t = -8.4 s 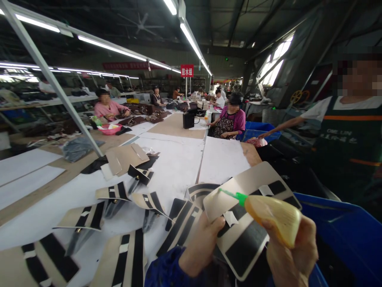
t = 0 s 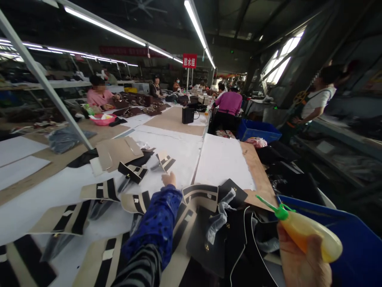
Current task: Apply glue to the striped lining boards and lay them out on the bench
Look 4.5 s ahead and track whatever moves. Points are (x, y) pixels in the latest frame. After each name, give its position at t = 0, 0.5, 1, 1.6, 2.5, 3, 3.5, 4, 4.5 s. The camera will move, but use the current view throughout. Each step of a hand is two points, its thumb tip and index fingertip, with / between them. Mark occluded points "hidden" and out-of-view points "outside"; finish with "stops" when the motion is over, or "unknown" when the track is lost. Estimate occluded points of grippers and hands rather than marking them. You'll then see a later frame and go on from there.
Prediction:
yellow glue bottle with green nozzle: hidden (315, 242) (312, 247) (288, 238) (272, 233) (250, 251) (263, 254) (259, 255) (255, 258)
beige lining board with black stripes: (201, 196) (206, 194) (198, 187) (216, 239) (215, 232) (249, 233) (251, 237) (247, 232) (242, 230)
left hand: (176, 175)/(171, 174) (199, 188)/(197, 189) (200, 197)/(199, 196) (215, 206)/(204, 192) (202, 229)/(205, 224) (220, 242)/(223, 218) (221, 240)/(228, 220) (221, 234)/(224, 212) (217, 232)/(223, 218)

